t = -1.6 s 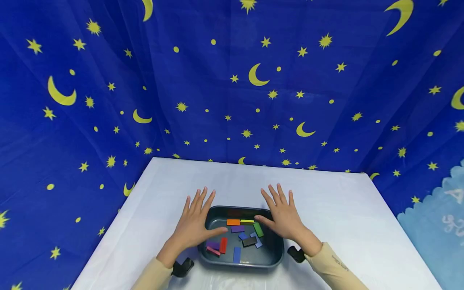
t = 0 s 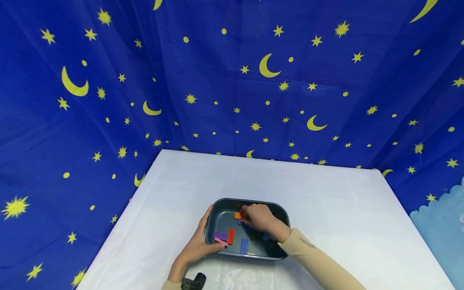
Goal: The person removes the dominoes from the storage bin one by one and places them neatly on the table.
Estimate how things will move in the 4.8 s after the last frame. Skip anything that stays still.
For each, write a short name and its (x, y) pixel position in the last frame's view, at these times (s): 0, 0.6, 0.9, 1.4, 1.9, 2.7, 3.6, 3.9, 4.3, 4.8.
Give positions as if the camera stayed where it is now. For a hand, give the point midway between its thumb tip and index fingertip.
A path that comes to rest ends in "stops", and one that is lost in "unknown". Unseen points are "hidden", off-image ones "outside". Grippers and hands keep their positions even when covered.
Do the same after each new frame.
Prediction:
orange domino: (239, 216) (236, 218) (236, 219) (235, 219) (238, 218) (287, 197) (297, 213) stops
right hand: (239, 218) (238, 220) (237, 221) (236, 221) (237, 220) (286, 199) (296, 215) (297, 216) (296, 211) (268, 210)

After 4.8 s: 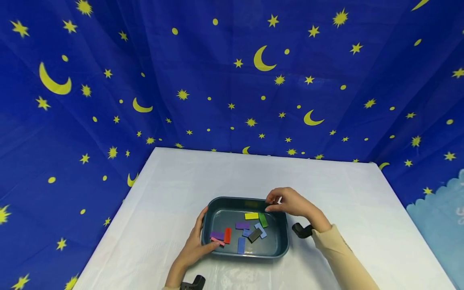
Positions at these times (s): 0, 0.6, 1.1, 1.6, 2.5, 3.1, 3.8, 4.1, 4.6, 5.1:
red domino: (228, 235) (228, 235) (228, 238) (227, 236) (228, 234) (228, 233) (232, 214) (244, 198) (279, 186) (304, 195)
right hand: (265, 209) (229, 229) (225, 236) (226, 235) (229, 234) (230, 232) (232, 213) (244, 195) (281, 183) (306, 191)

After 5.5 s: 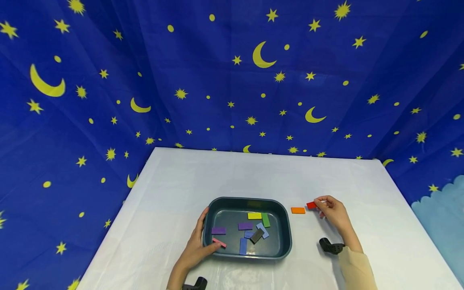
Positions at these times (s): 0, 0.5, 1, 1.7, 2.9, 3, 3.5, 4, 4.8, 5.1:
right hand: (314, 201) (315, 208) (316, 210) (318, 209) (226, 218) (224, 222) (223, 228) stops

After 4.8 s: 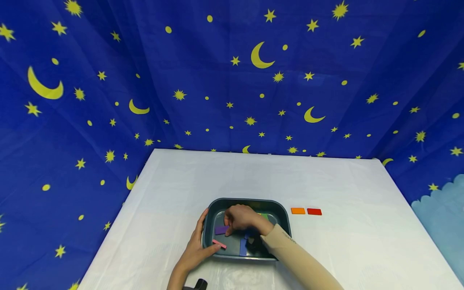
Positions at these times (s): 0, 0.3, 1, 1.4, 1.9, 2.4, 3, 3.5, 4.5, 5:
purple domino: (221, 230) (220, 228) (224, 219) (242, 204) (285, 187) (314, 196) (326, 207) (329, 211) stops
right hand: (225, 231) (224, 228) (225, 215) (241, 198) (287, 182) (317, 193) (330, 202) (333, 207) (336, 210) (316, 195)

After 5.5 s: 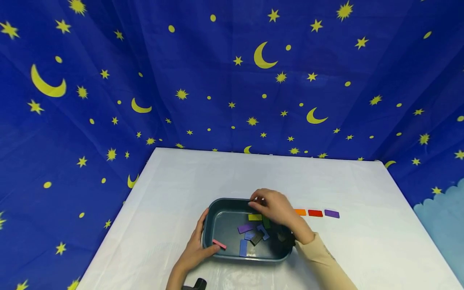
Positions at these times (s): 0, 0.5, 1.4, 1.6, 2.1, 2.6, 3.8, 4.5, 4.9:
pink domino: (219, 243) (219, 244) (218, 236) (219, 236) (219, 232) (223, 222) (275, 189) (331, 197) (345, 205)
right hand: (249, 204) (222, 237) (220, 239) (220, 238) (221, 234) (223, 223) (278, 187) (334, 193) (349, 202)

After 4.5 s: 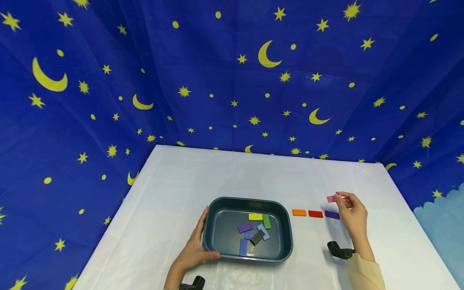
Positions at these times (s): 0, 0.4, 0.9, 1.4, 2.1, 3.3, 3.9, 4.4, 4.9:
pink domino: (333, 198) (346, 207) (348, 213) (348, 215) stops
right hand: (336, 195) (350, 203) (354, 210) (355, 214) (355, 216) (316, 200) (251, 216) (245, 224) (242, 227)

